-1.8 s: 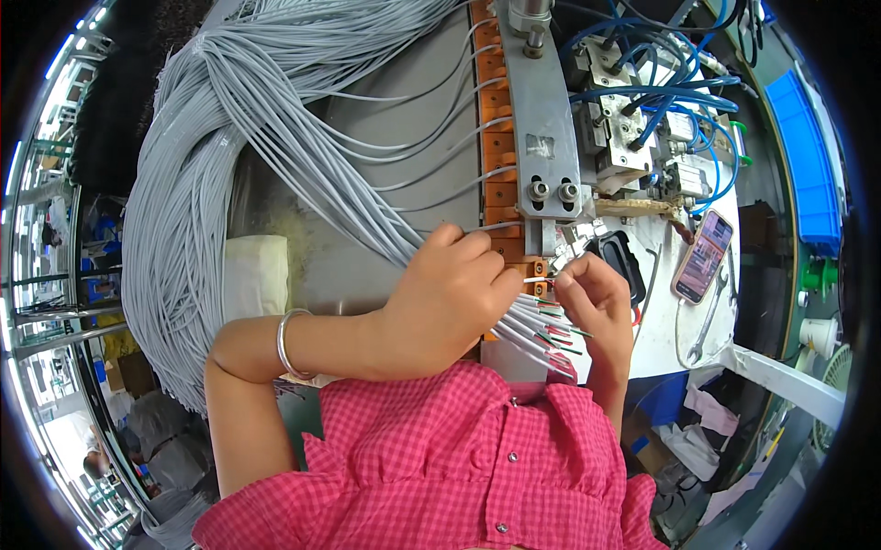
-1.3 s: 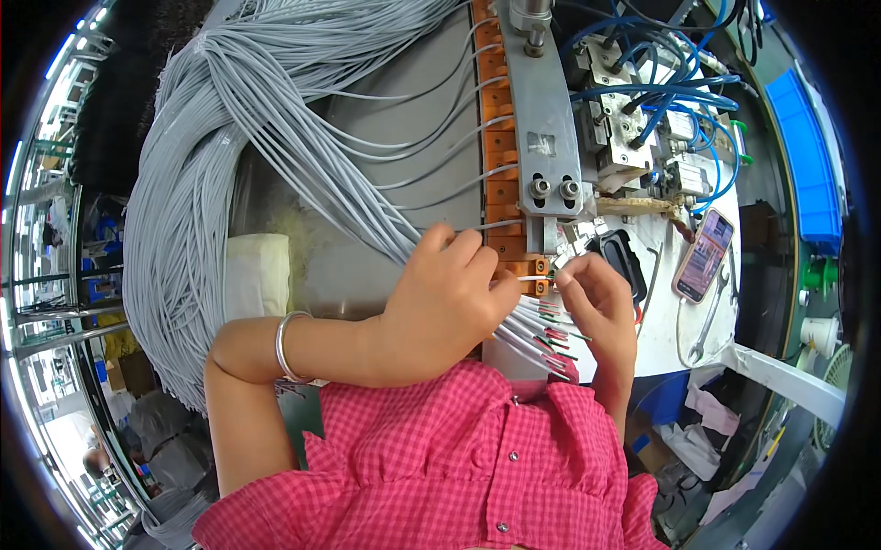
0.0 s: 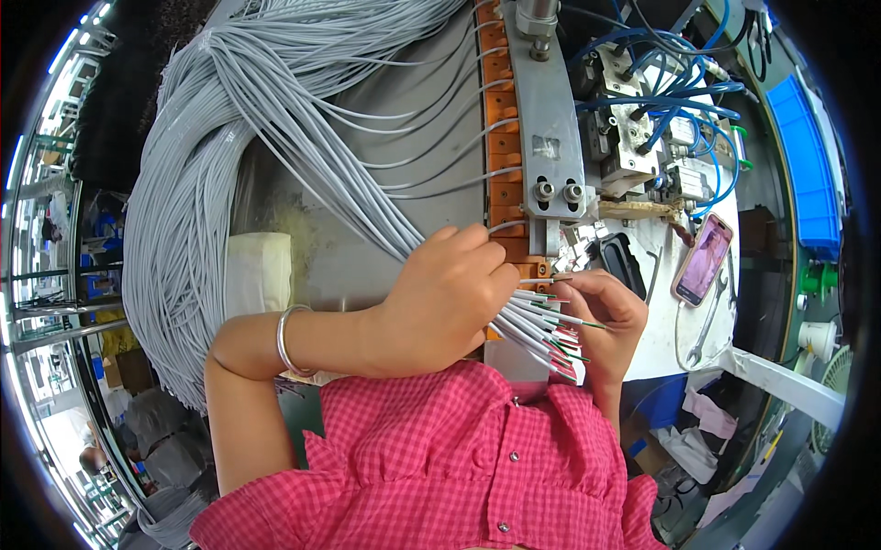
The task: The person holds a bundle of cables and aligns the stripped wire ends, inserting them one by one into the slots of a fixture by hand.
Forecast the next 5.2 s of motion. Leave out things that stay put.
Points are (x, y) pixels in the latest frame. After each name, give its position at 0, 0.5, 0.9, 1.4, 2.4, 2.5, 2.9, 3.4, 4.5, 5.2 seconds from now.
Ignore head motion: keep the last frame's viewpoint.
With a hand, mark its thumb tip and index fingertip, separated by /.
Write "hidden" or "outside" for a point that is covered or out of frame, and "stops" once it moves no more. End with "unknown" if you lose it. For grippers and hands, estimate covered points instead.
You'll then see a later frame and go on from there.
bundle of grey cables: (361, 209) (361, 209) (377, 216) (369, 208) (371, 214) (366, 209) (370, 214) (368, 207) (365, 210) (361, 211)
left hand: (478, 302)/(489, 292) (481, 309)/(491, 295) (491, 323)/(508, 306) (485, 315)/(502, 297) (488, 311)/(509, 300) (485, 305)/(505, 291) (479, 305)/(499, 293) (477, 312)/(498, 294) (473, 311)/(494, 295) (479, 317)/(494, 300)
right hand: (557, 291)/(560, 280) (551, 304)/(556, 287) (561, 289)/(564, 282) (562, 303)/(562, 294) (560, 284)/(565, 286) (561, 273)/(564, 278) (564, 281)/(567, 274) (561, 289)/(559, 283) (560, 276)/(559, 284) (559, 290)/(561, 283)

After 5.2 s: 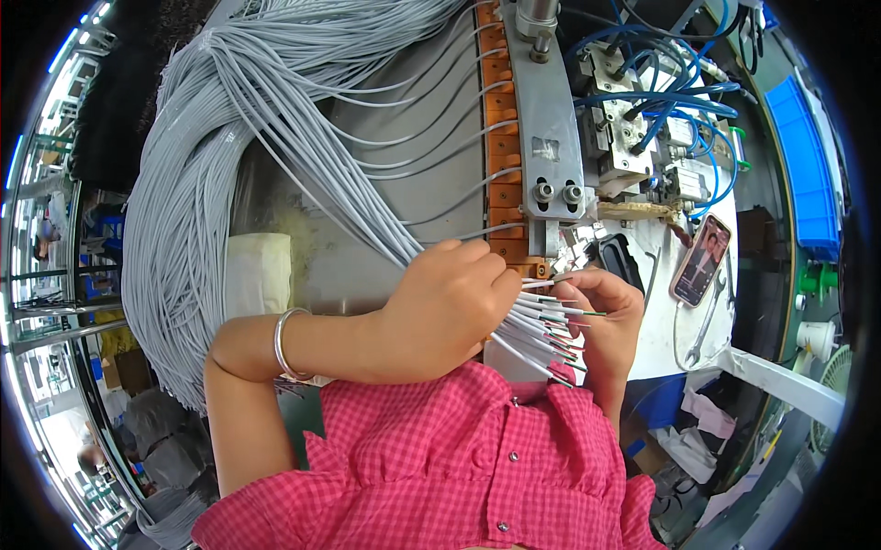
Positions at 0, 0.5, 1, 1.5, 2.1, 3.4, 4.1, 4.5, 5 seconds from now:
left hand: (478, 318)/(494, 300) (486, 313)/(507, 300) (478, 301)/(498, 292) (478, 299)/(500, 289) (479, 312)/(508, 289) (483, 304)/(502, 292) (478, 307)/(499, 296) (477, 307)/(497, 297) (483, 303)/(499, 294)
right hand: (558, 291)/(560, 284) (563, 294)/(569, 296) (561, 273)/(562, 287) (561, 282)/(565, 280) (559, 288)/(565, 284) (562, 267)/(562, 276) (556, 284)/(558, 280) (551, 306)/(554, 302) (558, 274)/(557, 279)

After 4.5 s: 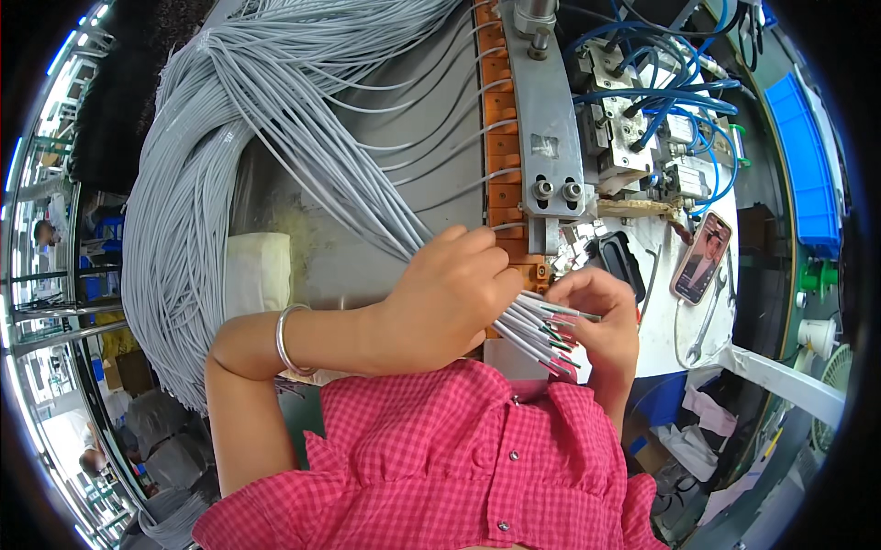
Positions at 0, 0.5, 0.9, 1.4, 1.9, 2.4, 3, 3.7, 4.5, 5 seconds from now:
bundle of grey cables: (372, 206) (377, 212) (367, 218) (369, 211) (381, 203) (387, 207) (365, 193) (337, 166) (328, 152) (334, 162)
left hand: (476, 306)/(497, 296) (483, 302)/(498, 292) (476, 303)/(504, 293) (476, 317)/(500, 297) (480, 306)/(499, 292) (479, 309)/(504, 297) (430, 313)/(436, 307) (454, 294)/(460, 281) (469, 292)/(474, 278) (492, 284)/(498, 274)
right hand: (550, 304)/(553, 300) (557, 272)/(557, 277) (562, 283)/(563, 271) (563, 283)/(563, 276) (570, 298)/(566, 294) (562, 277)/(565, 277) (588, 355)/(582, 356) outside (535, 375)/(512, 328) (652, 238)/(642, 235)

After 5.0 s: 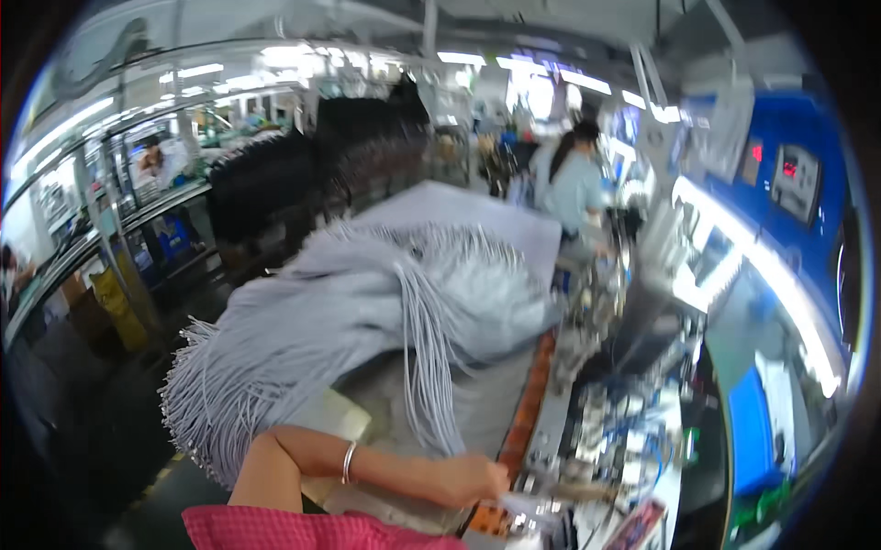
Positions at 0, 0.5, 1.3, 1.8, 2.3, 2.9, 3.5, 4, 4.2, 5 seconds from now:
bundle of grey cables: (429, 392) (438, 410) stops
left hand: (483, 500)/(489, 495) (468, 504)/(495, 495) stops
right hand: (591, 487)/(586, 487) (529, 509)/(530, 506) (520, 517)/(522, 513) (522, 509)/(519, 514) (524, 510)/(525, 506) (520, 514)/(523, 514) (520, 512)/(521, 508) (520, 513)/(523, 510) (515, 521)/(516, 517) (520, 511)/(520, 510)

